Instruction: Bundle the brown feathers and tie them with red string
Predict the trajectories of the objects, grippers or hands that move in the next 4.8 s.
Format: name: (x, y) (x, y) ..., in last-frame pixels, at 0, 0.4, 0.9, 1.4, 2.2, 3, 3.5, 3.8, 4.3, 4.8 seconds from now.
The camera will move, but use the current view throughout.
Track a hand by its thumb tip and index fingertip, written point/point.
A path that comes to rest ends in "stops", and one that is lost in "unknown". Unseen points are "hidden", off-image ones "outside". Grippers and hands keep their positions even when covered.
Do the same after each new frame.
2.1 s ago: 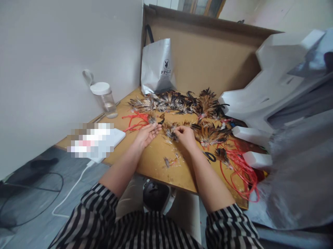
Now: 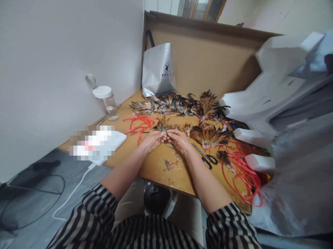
bundle of brown feathers: (162, 126) (160, 125) (156, 123) (153, 122) (162, 126) (164, 126) (165, 126) (167, 126) (161, 125) (159, 124)
left hand: (165, 134)/(166, 135) (163, 133)/(164, 133) (160, 130)/(161, 129) (157, 128)/(157, 127) (165, 134)/(166, 135) (165, 134)/(167, 135) (167, 136)/(167, 138) (168, 136)/(167, 140) (164, 132)/(165, 135) (162, 131)/(163, 134)
right hand: (168, 134)/(167, 132) (168, 135)/(168, 134) (164, 143)/(163, 142) (167, 141)/(166, 144) (167, 134)/(167, 134) (169, 132)/(171, 134) (168, 133)/(170, 134) (168, 133)/(172, 136) (172, 145)/(174, 146) (171, 139)/(172, 142)

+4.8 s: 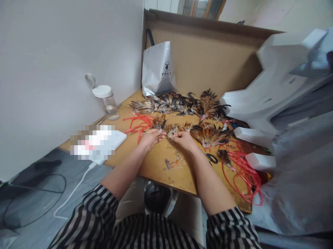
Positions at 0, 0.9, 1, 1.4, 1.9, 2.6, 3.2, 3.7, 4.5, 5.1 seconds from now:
bundle of brown feathers: (159, 123) (163, 126) (163, 125) (165, 125) (163, 125) (167, 130) (159, 123) (162, 124) (166, 126) (166, 125)
left hand: (162, 131)/(163, 133) (165, 134)/(166, 136) (165, 134)/(165, 136) (168, 135)/(167, 137) (165, 133)/(165, 136) (167, 138)/(166, 140) (162, 131)/(164, 131) (165, 133)/(166, 133) (168, 136)/(167, 138) (168, 135)/(167, 138)
right hand: (171, 138)/(173, 141) (167, 133)/(167, 133) (167, 134)/(167, 133) (168, 132)/(169, 134) (178, 139)/(176, 137) (174, 139)/(174, 140) (173, 131)/(174, 131) (170, 131)/(171, 134) stops

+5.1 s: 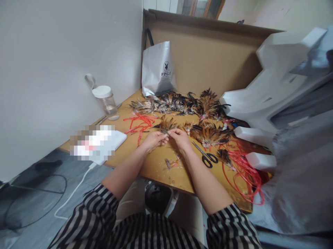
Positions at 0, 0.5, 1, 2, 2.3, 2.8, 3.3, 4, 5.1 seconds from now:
bundle of brown feathers: (166, 125) (159, 123) (161, 124) (165, 128) (158, 123) (157, 122) (162, 125) (166, 126) (170, 127)
left hand: (168, 135)/(167, 138) (162, 130)/(163, 130) (163, 133)/(165, 133) (166, 137)/(166, 138) (162, 131)/(163, 132) (161, 130)/(162, 130) (166, 135)/(167, 135) (168, 135)/(168, 138) (171, 139)/(170, 140)
right hand: (169, 131)/(170, 133) (173, 134)/(171, 130) (175, 131)/(172, 130) (174, 132)/(172, 129) (166, 141)/(167, 141) (167, 138)/(168, 141) (168, 131)/(168, 131) (168, 132)/(167, 132) (167, 133)/(170, 139)

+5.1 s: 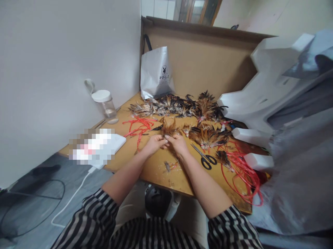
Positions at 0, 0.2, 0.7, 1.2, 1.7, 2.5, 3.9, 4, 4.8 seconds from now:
bundle of brown feathers: (169, 129) (169, 129) (168, 129) (163, 127) (142, 117) (124, 115) (165, 127) (166, 127) (169, 129)
left hand: (170, 141)/(169, 142) (169, 141)/(168, 143) (167, 139)/(167, 141) (166, 137)/(166, 138) (147, 124)/(149, 123) (131, 122)/(133, 123) (166, 136)/(167, 137) (168, 136)/(168, 137) (170, 137)/(169, 138)
right hand: (165, 136)/(169, 141) (166, 136)/(171, 142) (166, 136)/(166, 139) (165, 139)/(165, 135) (169, 135)/(167, 133) (142, 136)/(143, 139) (170, 138)/(170, 140) stops

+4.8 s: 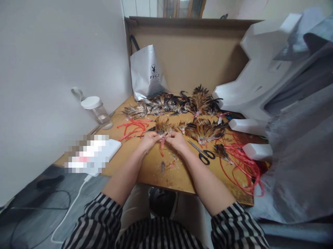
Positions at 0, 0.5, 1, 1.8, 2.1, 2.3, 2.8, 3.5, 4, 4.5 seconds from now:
bundle of brown feathers: (163, 128) (151, 125) (136, 120) (163, 127) (161, 125) (155, 121) (132, 114) (153, 121) (162, 125) (166, 130)
short piece of red string: (162, 142) (164, 133) (178, 130) (171, 133) (168, 137) (164, 133) (164, 143) (156, 161) stops
left hand: (164, 137)/(163, 138) (152, 134)/(152, 134) (140, 129)/(139, 130) (166, 135)/(167, 134) (164, 133)/(164, 134) (160, 130)/(161, 130) (139, 123)/(138, 122) (157, 129)/(158, 129) (164, 134)/(164, 137) (170, 139)/(167, 143)
right hand: (164, 138)/(165, 140) (177, 130)/(177, 130) (182, 127)/(183, 128) (176, 128)/(177, 128) (173, 130)/(174, 131) (170, 136)/(170, 133) (159, 153)/(160, 157) (174, 128)/(173, 125) (168, 137)/(169, 141) (170, 136)/(170, 140)

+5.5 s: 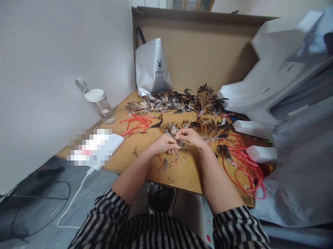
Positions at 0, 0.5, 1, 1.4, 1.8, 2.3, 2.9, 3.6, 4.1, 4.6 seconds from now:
bundle of brown feathers: (172, 131) (170, 125) (171, 130) (174, 127) (170, 128) (179, 131) (174, 126) (173, 125) (170, 130) (167, 131)
left hand: (180, 147)/(177, 151) (171, 133)/(171, 135) (172, 143)/(172, 147) (175, 135)/(174, 139) (170, 138)/(171, 141) (177, 145)/(176, 147) (175, 139)/(174, 140) (172, 135)/(171, 138) (168, 137)/(169, 140) (168, 144)/(168, 142)
right hand: (177, 137)/(177, 139) (173, 134)/(172, 136) (174, 138)/(174, 141) (177, 132)/(177, 134) (172, 137)/(172, 140) (176, 136)/(178, 138) (175, 134)/(178, 135) (174, 132)/(178, 134) (170, 139)/(171, 141) (168, 140)/(170, 143)

